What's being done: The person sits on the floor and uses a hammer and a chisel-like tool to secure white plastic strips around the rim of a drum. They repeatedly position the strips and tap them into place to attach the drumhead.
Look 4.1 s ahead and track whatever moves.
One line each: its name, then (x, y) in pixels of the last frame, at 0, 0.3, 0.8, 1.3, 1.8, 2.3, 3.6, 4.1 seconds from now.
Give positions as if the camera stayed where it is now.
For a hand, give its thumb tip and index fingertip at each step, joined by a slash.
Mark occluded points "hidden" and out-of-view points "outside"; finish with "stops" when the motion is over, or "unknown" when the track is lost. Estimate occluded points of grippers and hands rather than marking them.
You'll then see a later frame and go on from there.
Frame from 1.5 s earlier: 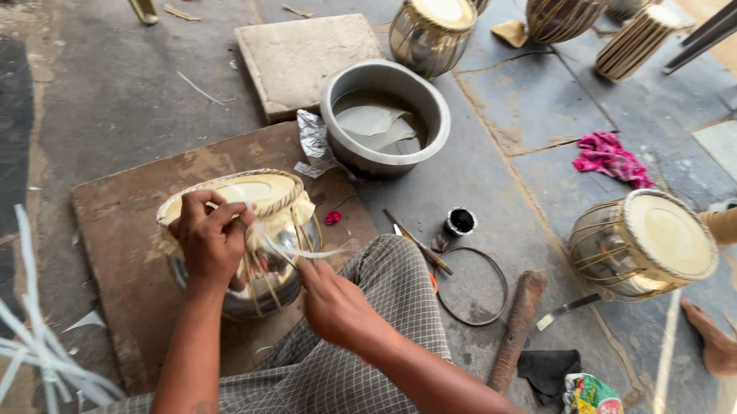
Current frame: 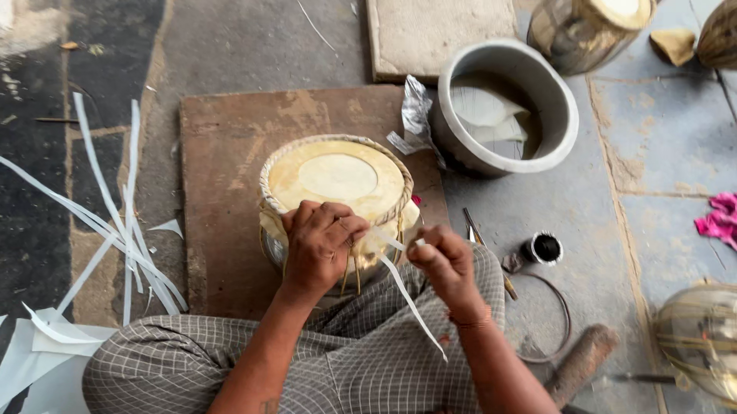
tabla drum with braided rim: (336, 201) (336, 205) (333, 227) (324, 231) stops
wooden-handled awl: hidden hidden outside (453, 205) (379, 212) (355, 228) (339, 233) (339, 233)
white plastic strip: (397, 276) (378, 276) (363, 355) (363, 355) (363, 355) (363, 355) (343, 365) (343, 361)
left hand: (365, 231)/(366, 227) (355, 238)/(356, 231) (330, 277)/(341, 262) (336, 272)/(333, 256) (341, 280)/(341, 255) (334, 271)/(329, 258) (339, 329)/(343, 338) (363, 353)/(365, 338)
right hand: (410, 246)/(408, 253) (370, 319)/(384, 318) outside (490, 173)/(477, 143) (400, 183)/(416, 157) (344, 207)/(340, 190) (360, 395)/(357, 393) (390, 362)/(389, 356)

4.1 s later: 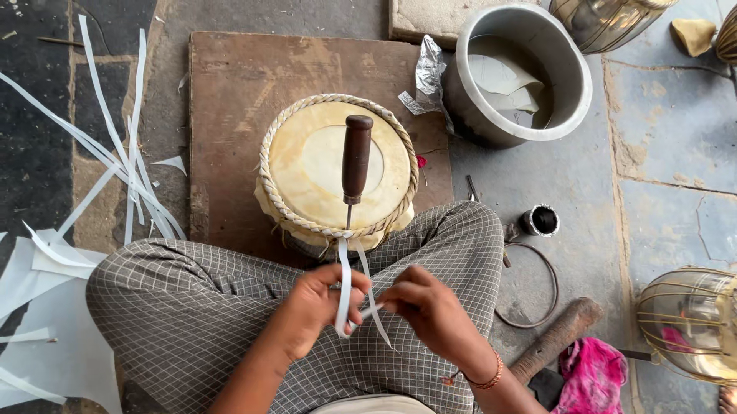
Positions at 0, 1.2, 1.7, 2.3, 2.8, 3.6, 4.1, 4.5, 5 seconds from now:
wooden-handled awl: (355, 166) (355, 166) (355, 166) (349, 162) (348, 154) (398, 384) stops
white plastic strip: (344, 297) (327, 290) (325, 289) (338, 285) (344, 278) (342, 276) (364, 239) (382, 245) (388, 240)
left hand: (362, 294)/(365, 281) (329, 252)/(325, 254) (333, 258)/(329, 255) (339, 249)/(333, 249) (355, 253)/(362, 243) (368, 304)/(341, 216) (339, 256)/(346, 226) (350, 261)/(349, 233) (356, 247)/(348, 236)
right hand: (387, 307)/(386, 301) (317, 345)/(318, 342) (313, 356)/(311, 340) (338, 126)/(344, 96) (338, 131)/(346, 125) (370, 269)/(376, 257) (388, 177)/(394, 171) (373, 217)/(373, 212) (353, 233)/(357, 222)

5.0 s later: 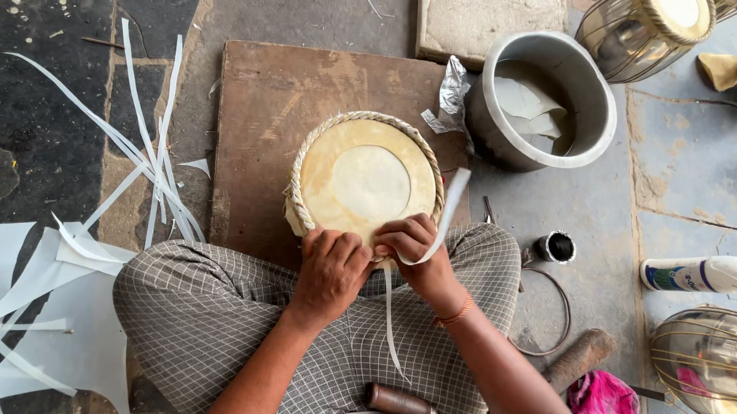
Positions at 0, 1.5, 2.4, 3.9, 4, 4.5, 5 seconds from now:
wooden-handled awl: (405, 402) (461, 207) (371, 196) (374, 204) (374, 204) (374, 204) (355, 195)
white plastic strip: (409, 259) (382, 240) (382, 240) (380, 285) (372, 287) (360, 278) (340, 286)
left hand: (374, 263)/(367, 251) (383, 279)/(382, 257) (383, 273)/(362, 256) (384, 300)/(383, 292) (385, 308)/(384, 297) (356, 282)/(355, 278) (343, 276)/(343, 273)
right hand: (373, 249)/(378, 238) (500, 186)/(506, 170) (352, 189)/(351, 178) (386, 310)/(390, 301) (387, 311)/(390, 300) (373, 205)/(393, 163) (335, 166)/(340, 157)

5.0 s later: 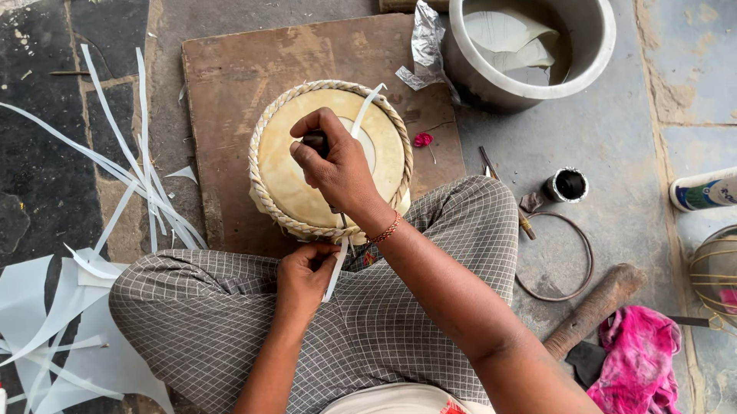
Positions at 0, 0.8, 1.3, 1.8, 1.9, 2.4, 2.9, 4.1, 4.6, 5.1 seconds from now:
wooden-handled awl: (326, 173) (343, 177) (342, 178) (343, 178) (345, 178) (338, 175) (382, 312) (377, 366) (377, 366) (377, 357)
white plastic strip: (339, 265) (345, 263) (344, 265) (348, 264) (349, 263) (352, 262) (357, 181) (347, 204) (350, 186) (344, 171)
left hand: (339, 254)/(339, 251) (347, 258)/(352, 251) (348, 258)/(350, 258) (348, 256)/(351, 260) (349, 253)/(348, 255) (358, 243)/(363, 223) (351, 239)/(346, 218) (360, 238)/(348, 226) (368, 242)/(353, 232) (367, 242)/(354, 230)
right hand: (295, 146)/(299, 136) (322, 135)/(321, 130) (322, 138)/(321, 132) (324, 139)/(323, 133) (327, 142)/(326, 136) (317, 163)/(323, 136) (390, 349)/(379, 321) (360, 207)/(364, 206) (439, 135)/(450, 148) (400, 367)/(377, 341)

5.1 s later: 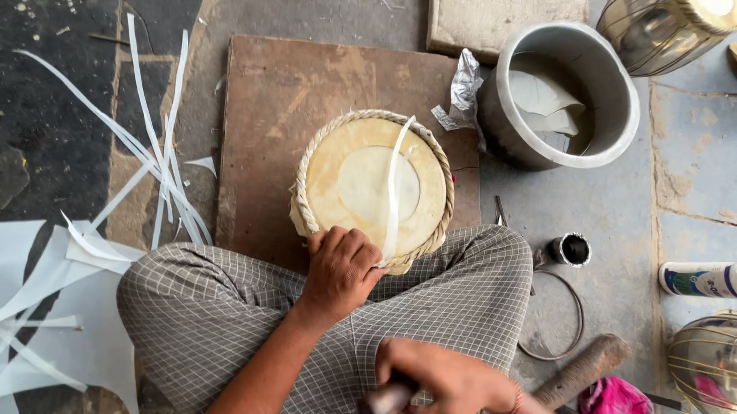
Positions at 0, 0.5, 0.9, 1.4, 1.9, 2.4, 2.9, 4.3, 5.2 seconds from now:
wooden-handled awl: (391, 396) (486, 204) (451, 196) (441, 201) (485, 272) (471, 278) (426, 331) (417, 320) (417, 320)
white plastic strip: (393, 207) (393, 207) (393, 207) (393, 207) (393, 207) (393, 207) (393, 207) (411, 295) (390, 227)
left hand: (385, 271)/(378, 258) (387, 284)/(378, 274) (387, 294)/(381, 285) (387, 288)/(381, 284) (389, 289)/(381, 276) (387, 285)/(380, 273) (390, 274)/(384, 263) (396, 256)/(391, 249) (378, 243)/(364, 243)
right hand: (406, 408)/(386, 376) (514, 185)/(534, 164) (466, 173)/(487, 156) (451, 165)/(467, 147) (502, 274)/(508, 258) (472, 303)/(448, 275) (424, 343)/(428, 308) (443, 340)/(435, 345) (418, 313)/(434, 268)

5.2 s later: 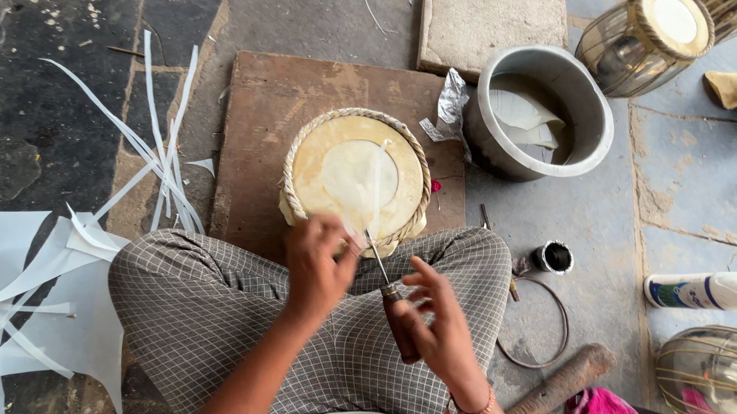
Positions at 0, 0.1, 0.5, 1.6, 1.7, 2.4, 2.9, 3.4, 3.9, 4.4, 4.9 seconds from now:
wooden-handled awl: (396, 315) (394, 305) (392, 302) (410, 391) (410, 391) (410, 391) (410, 391) (446, 380) (442, 184) (406, 179) (466, 257)
white plastic strip: (368, 219) (369, 217) (365, 217) (376, 220) (377, 224) (369, 252) (372, 260) (370, 253) stops
left hand: (361, 239)/(348, 239) (353, 229)/(341, 228) (361, 233)/(351, 237) (356, 243)/(360, 239) (357, 244)/(359, 240) (381, 236)/(367, 232) (374, 228)/(362, 229) (354, 250)/(355, 235) (374, 276)/(367, 261) stops
right hand: (397, 308)/(414, 265) (378, 319)/(393, 268) (379, 315)/(388, 278) (374, 250)/(377, 245) (386, 254)/(392, 251) (373, 277)/(369, 285) (382, 295)/(385, 303) (456, 400)/(451, 366) (498, 164)/(492, 155) (415, 138)/(416, 138) (483, 267)/(497, 253)

